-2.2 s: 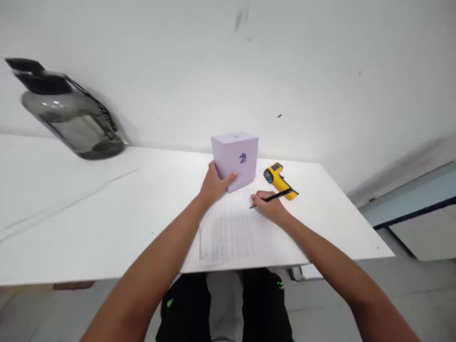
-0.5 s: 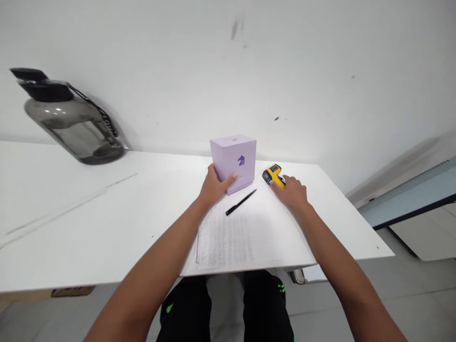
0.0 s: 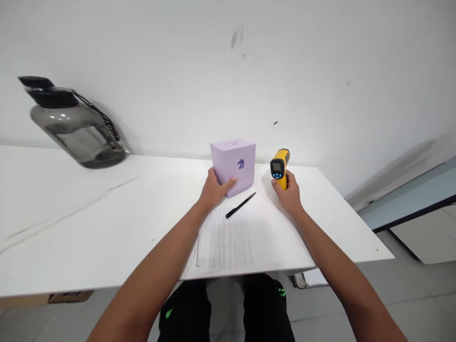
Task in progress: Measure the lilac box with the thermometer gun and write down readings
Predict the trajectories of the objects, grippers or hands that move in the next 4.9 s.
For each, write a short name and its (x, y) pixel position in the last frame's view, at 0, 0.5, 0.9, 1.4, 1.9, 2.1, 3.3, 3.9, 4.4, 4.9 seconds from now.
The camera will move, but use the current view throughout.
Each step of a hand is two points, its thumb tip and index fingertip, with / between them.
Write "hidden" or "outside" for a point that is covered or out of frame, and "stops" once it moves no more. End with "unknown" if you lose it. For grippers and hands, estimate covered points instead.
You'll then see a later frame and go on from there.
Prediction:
yellow thermometer gun: (281, 168) (264, 188) (260, 189) (259, 187) (258, 187) (267, 183) (277, 182) stops
black pen: (241, 205) (241, 205) (241, 205) (241, 205) (241, 205) (241, 205) (241, 205) (240, 202) (269, 208) (267, 204)
right hand: (270, 179)/(276, 172) (246, 198)/(254, 192) (243, 201)/(251, 195) (244, 199)/(249, 192) (243, 200)/(252, 194) (249, 191)/(261, 188) (274, 187)/(277, 182) (245, 199)/(246, 198) (242, 202)/(256, 215) (243, 203)/(254, 214)

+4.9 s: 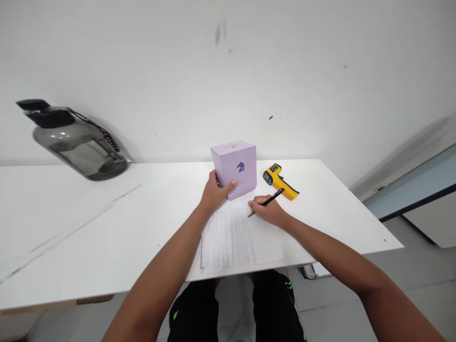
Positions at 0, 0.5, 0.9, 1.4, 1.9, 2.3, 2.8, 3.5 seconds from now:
yellow thermometer gun: (279, 181) (279, 181) (279, 181) (279, 181) (279, 181) (279, 181) (276, 178) (266, 180)
black pen: (266, 202) (267, 201) (268, 201) (268, 200) (272, 210) (254, 216) (248, 216) (248, 216)
right hand: (244, 202)/(256, 213) (246, 202)/(256, 213) (246, 201)/(257, 211) (247, 201)/(256, 211) (246, 200)/(250, 209) (258, 206)/(244, 199) (268, 182)/(278, 173) (257, 195)/(259, 191)

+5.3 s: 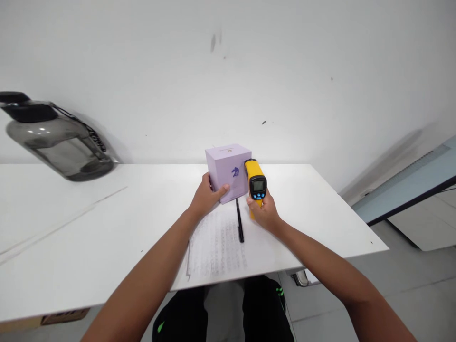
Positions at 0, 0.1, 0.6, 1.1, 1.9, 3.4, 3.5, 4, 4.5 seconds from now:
yellow thermometer gun: hidden (261, 181) (265, 178) (275, 171) (268, 186) stops
black pen: (239, 220) (239, 220) (239, 220) (239, 220) (239, 220) (264, 211) (262, 209) (257, 209) (256, 209)

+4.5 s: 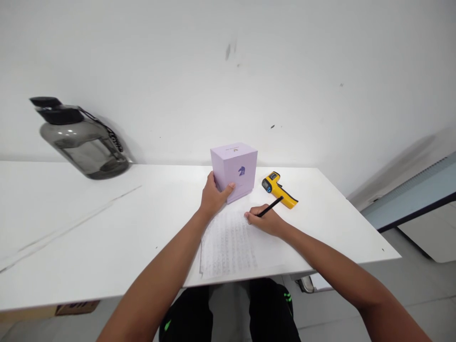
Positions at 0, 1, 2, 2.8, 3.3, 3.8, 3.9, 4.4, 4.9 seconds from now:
yellow thermometer gun: (278, 189) (278, 189) (278, 189) (281, 179) (260, 182) (254, 183) (256, 183) stops
black pen: (267, 210) (267, 209) (251, 223) stops
right hand: (243, 215)/(256, 222) (243, 212)/(260, 219) (255, 209)/(244, 201) (269, 192)/(273, 182) (237, 198)/(245, 197) (234, 201)/(242, 201) (235, 200)/(243, 199) (240, 200)/(243, 196) (241, 197)/(247, 186)

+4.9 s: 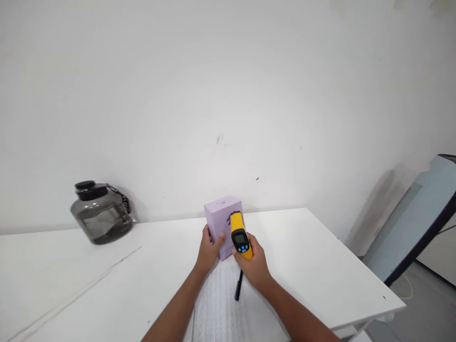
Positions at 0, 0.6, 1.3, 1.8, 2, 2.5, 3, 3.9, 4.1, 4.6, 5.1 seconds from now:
lilac box: (223, 226) (225, 226) (230, 227) (230, 227) (230, 228) (232, 226) (235, 226) (225, 222) (224, 221) (228, 224) (233, 222)
yellow thermometer gun: (240, 237) (256, 224) (258, 224) (258, 224) (258, 225) (260, 221) (261, 227) (261, 232) stops
black pen: (239, 282) (239, 282) (239, 282) (239, 282) (239, 282) (239, 282) (239, 282) (241, 276) (226, 265) (259, 256) (255, 269)
left hand: (223, 231)/(214, 224) (223, 230)/(213, 223) (231, 239)/(216, 224) (232, 240)/(217, 226) (233, 243)/(216, 229) (232, 247)/(217, 232) (235, 246)/(220, 231) (228, 233)/(212, 225) (227, 232)/(212, 225) (229, 234)/(215, 225) (234, 238)/(217, 224)
right hand: (233, 250)/(239, 237) (245, 233)/(251, 232) (246, 232)/(252, 231) (247, 232)/(252, 230) (247, 233)/(252, 234) (257, 228)/(261, 221) (261, 235)/(264, 227) (247, 254)/(241, 249) (240, 244)/(240, 244) (248, 228)/(250, 242) (247, 265)/(258, 277)

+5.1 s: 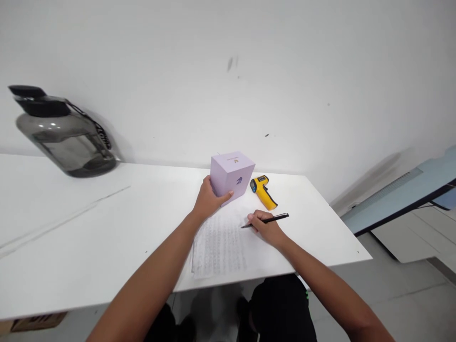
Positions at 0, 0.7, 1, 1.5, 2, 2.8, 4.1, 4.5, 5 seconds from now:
yellow thermometer gun: (263, 191) (263, 191) (263, 191) (263, 191) (263, 191) (263, 191) (259, 184) (263, 175) (263, 176)
black pen: (266, 220) (265, 220) (266, 218) (265, 219) (266, 219) (272, 221) (228, 215) stops
right hand: (244, 216)/(252, 227) (242, 217)/(253, 227) (245, 215)/(253, 226) (246, 216)/(255, 227) (246, 216)/(255, 227) (256, 205)/(256, 206) (254, 193)/(260, 186) (255, 182)/(263, 175) (248, 190)/(253, 182)

